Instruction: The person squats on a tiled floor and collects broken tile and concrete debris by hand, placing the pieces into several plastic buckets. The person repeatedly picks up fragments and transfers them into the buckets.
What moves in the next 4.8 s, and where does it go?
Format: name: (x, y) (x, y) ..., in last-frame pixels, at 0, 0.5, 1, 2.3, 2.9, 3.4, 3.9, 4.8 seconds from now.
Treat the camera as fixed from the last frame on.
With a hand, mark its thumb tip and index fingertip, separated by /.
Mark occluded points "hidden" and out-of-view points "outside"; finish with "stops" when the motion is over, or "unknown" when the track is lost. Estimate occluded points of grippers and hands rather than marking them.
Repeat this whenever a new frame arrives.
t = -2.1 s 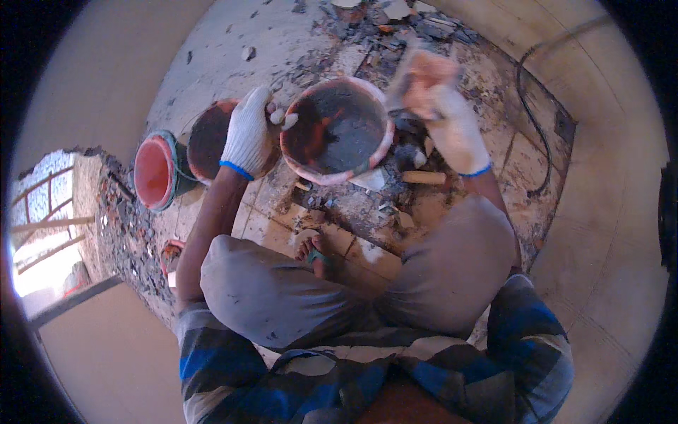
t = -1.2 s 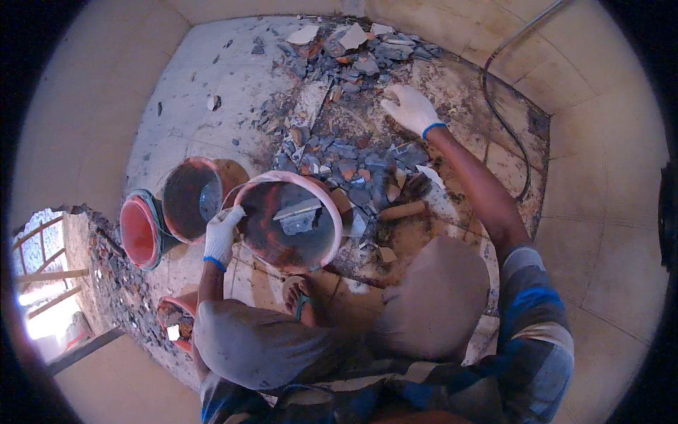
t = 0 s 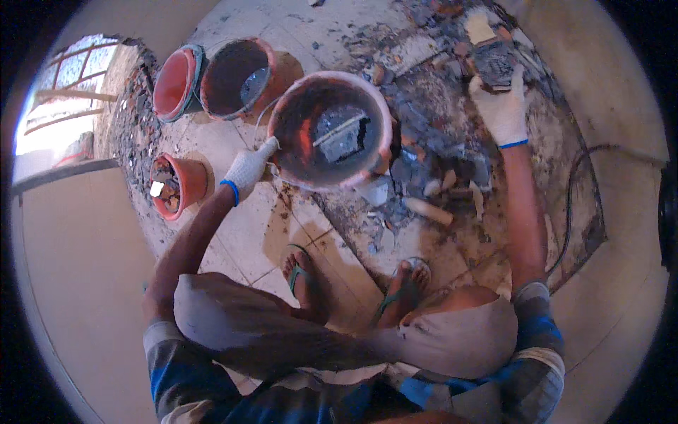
pale pink cement-stained bucket: (329, 132) (326, 142) (307, 159) (314, 156) (317, 166) (317, 160) (302, 168) (302, 168)
rectangular white tile fragment: (495, 64) (322, 157) (300, 159) (312, 153) (316, 170) (319, 163) (309, 155) (326, 159)
square gray concrete fragment: hidden hidden (522, 43) (341, 145) (345, 163) (351, 156) (345, 156) (345, 156)
large brick and mortar chunk with white tile: outside outside outside outside outside (451, 23) (429, 127) (435, 201)
left hand: (275, 140)/(276, 160) (259, 147)/(272, 161) (258, 170)/(269, 183) (265, 171)/(275, 188) (267, 186)/(278, 203) (271, 180)/(280, 198) (305, 175)/(279, 135) (328, 167)/(347, 139)
right hand: (501, 62)/(486, 54) (332, 139)/(337, 124) (522, 64)/(523, 45) (366, 129)/(379, 114) (421, 1)/outside (439, 21)/(460, 4) (438, 121)/(459, 105) (437, 204)/(464, 180)

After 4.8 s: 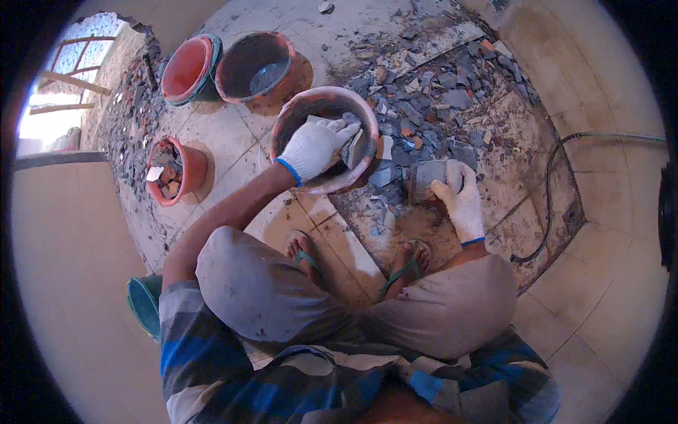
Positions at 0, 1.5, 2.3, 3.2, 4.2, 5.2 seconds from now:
pale pink cement-stained bucket: (325, 140) (325, 140) (325, 140) (325, 140) (323, 139) (212, 201)
rectangular white tile fragment: (337, 143) (249, 138) (284, 128) (281, 126) (280, 141) hidden
large brick and mortar chunk with white tile: (434, 180) (330, 127) (337, 121) (337, 121) (337, 118) (210, 184)
dark gray concrete fragment: hidden hidden hidden (457, 151) (338, 162) (215, 210)
left hand: (337, 151)/(356, 126) (248, 155)/(237, 135) (284, 150)/(271, 128) (277, 135)/(270, 126) (262, 153)/(273, 164) (173, 217)/(183, 208)
right hand: (435, 183)/(457, 165) (333, 152)/(344, 103) (372, 104)/(374, 94) (454, 162)/(456, 136) (347, 160)/(355, 139) (311, 202)/(307, 185)

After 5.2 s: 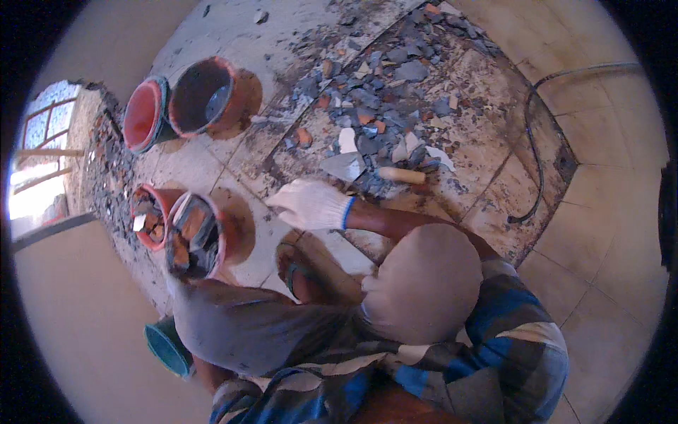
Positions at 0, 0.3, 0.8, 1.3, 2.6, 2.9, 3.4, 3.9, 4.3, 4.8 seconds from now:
trowel with wooden handle: (374, 171) (368, 171) (461, 71) (497, 61) (462, 28) (454, 18) (455, 78) (456, 54) (416, 54) (250, 154)
left hand: (167, 259)/(174, 248) (162, 270)/(166, 264) (148, 245)/(139, 240) (212, 196)/(208, 175) (235, 90)/(214, 69) (241, 77)/(214, 70) (234, 79)/(215, 70) (241, 77)/(216, 68) (239, 91)/(215, 75) (228, 87)/(208, 79)
right hand: (287, 214)/(280, 198) (385, 183)/(386, 170) (461, 97)/(466, 89) (493, 74)/(502, 71) (471, 47)/(473, 35) (456, 33)/(462, 27) (468, 99)/(468, 86) (462, 71)/(465, 62) (428, 68)/(428, 54) (262, 152)/(261, 164)

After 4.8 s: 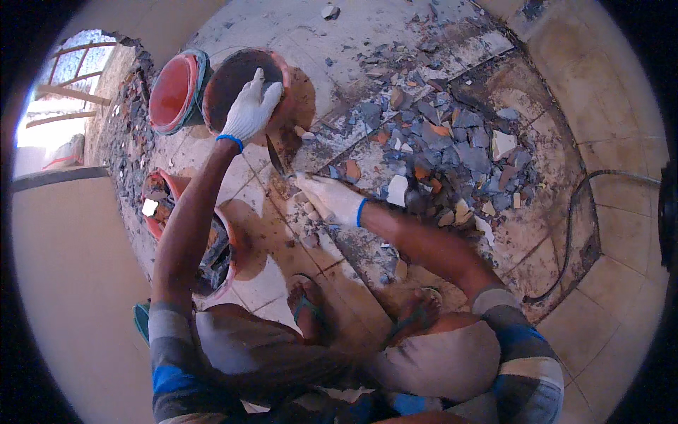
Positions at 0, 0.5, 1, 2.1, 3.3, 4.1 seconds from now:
trowel with wooden handle: (288, 175) (378, 150) (400, 119) (350, 96) (409, 5) (499, 27)
left hand: (279, 88)/(257, 70) (295, 100)/(267, 71) (247, 84)/(226, 61) (275, 131)/(285, 95) (269, 132)/(282, 95) (266, 133)/(277, 98)
right hand: (302, 174)/(298, 186) (386, 159)/(370, 170) (404, 131)/(392, 140) (354, 106)/(351, 108) (394, 9)/(389, 9) (504, 55)/(508, 45)

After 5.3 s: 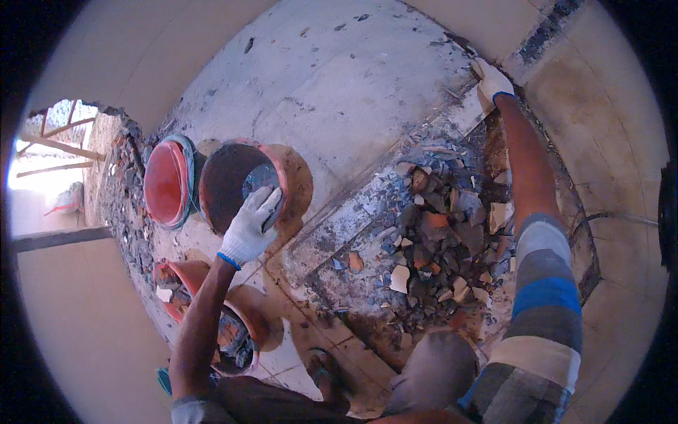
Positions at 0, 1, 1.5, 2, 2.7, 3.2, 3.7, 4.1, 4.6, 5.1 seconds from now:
orange bucket with dark interior: (243, 188) (243, 188) (243, 188) (243, 188) (243, 188) (243, 188) (243, 188) (243, 188) (243, 172) (242, 166)
trowel with wooden handle: (470, 55) (460, 140) (535, 120) (495, 194) (479, 122) (395, 87) (437, 211) (452, 164) (523, 227) (544, 234)
left hand: (271, 229)/(276, 192) (270, 226)/(274, 189) (266, 225)/(270, 187) (267, 222)/(271, 186) (273, 226)/(277, 188) (272, 224)/(278, 187) (270, 220)/(274, 183) (282, 215)/(281, 177) (229, 200)/(205, 183) (229, 194)/(234, 198)
right hand: (481, 76)/(474, 56) (491, 159)/(473, 142) (538, 147)/(537, 128) (518, 217)/(513, 196) (500, 149)/(489, 129) (427, 113)/(411, 91) (476, 208)/(447, 195) (484, 186)/(463, 161) (518, 263)/(529, 239) (537, 252)/(547, 237)

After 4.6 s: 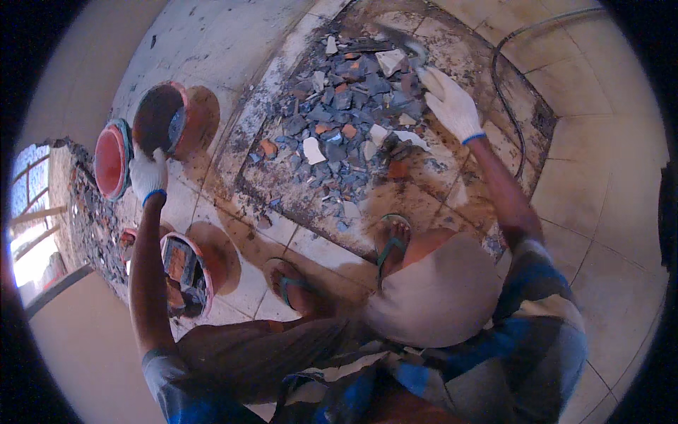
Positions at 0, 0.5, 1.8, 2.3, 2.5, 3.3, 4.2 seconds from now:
orange bucket with dark interior: (163, 121) (163, 120) (196, 112) stops
trowel with wooden handle: (417, 61) (460, 76) (469, 148) (406, 127) (400, 134) (296, 90) (431, 182)
scoop of small rubble: hidden hidden hidden (378, 120) (377, 130) (273, 72) (208, 116)
left hand: (157, 148)/(138, 145) (160, 152)/(166, 155) (252, 163)/(246, 158) (374, 106)/(365, 80) (398, 116)/(382, 85) (272, 81)/(267, 65) (372, 153)/(356, 123)
right hand: (433, 95)/(432, 71) (460, 93)/(467, 80) (464, 164)/(474, 156) (406, 147)/(412, 132) (402, 152)/(406, 134) (311, 137)/(306, 103) (434, 202)/(441, 189)

